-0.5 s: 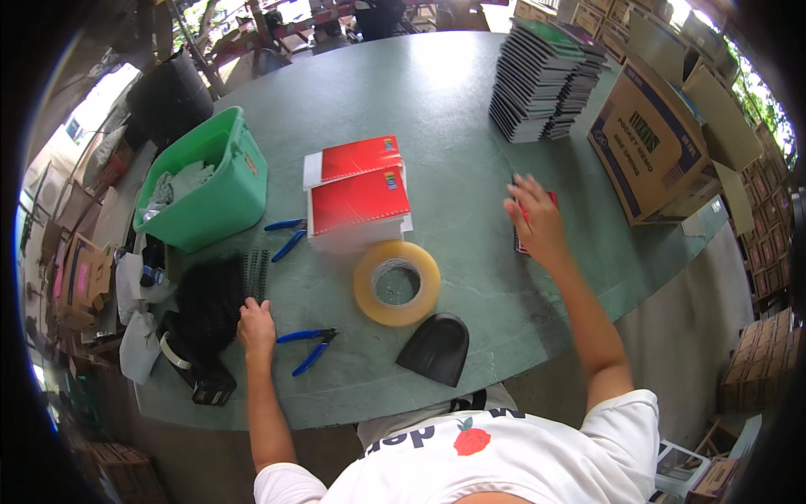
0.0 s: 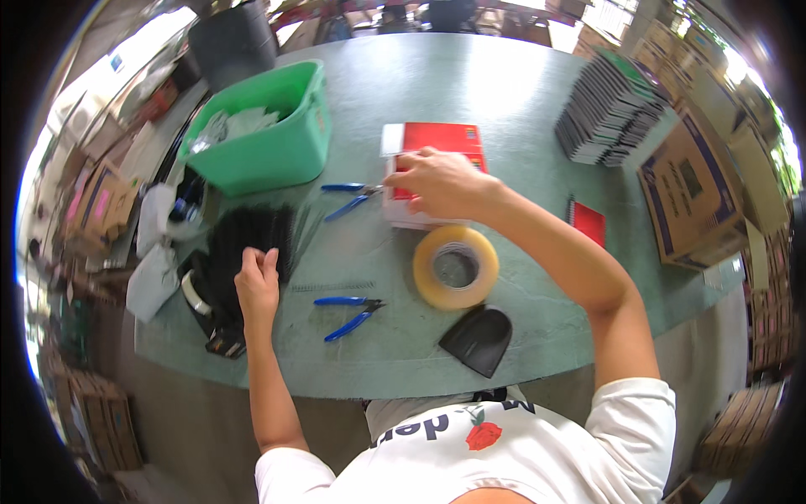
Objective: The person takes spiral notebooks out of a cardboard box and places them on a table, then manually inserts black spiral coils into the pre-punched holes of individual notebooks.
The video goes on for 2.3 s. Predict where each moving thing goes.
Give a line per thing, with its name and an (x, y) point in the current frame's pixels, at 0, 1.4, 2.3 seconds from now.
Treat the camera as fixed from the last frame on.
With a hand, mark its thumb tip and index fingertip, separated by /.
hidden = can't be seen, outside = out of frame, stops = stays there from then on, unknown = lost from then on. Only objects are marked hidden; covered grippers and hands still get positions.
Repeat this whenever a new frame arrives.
black spiral coil: (292, 246) (315, 279) (341, 297)
unbound red notebook: (435, 178) (435, 190) (465, 250)
left hand: (275, 251)/(265, 263) (387, 216)/(380, 192) (419, 296)/(411, 260)
right hand: (412, 211)/(389, 183) (412, 191)/(391, 184) (443, 261)/(432, 240)

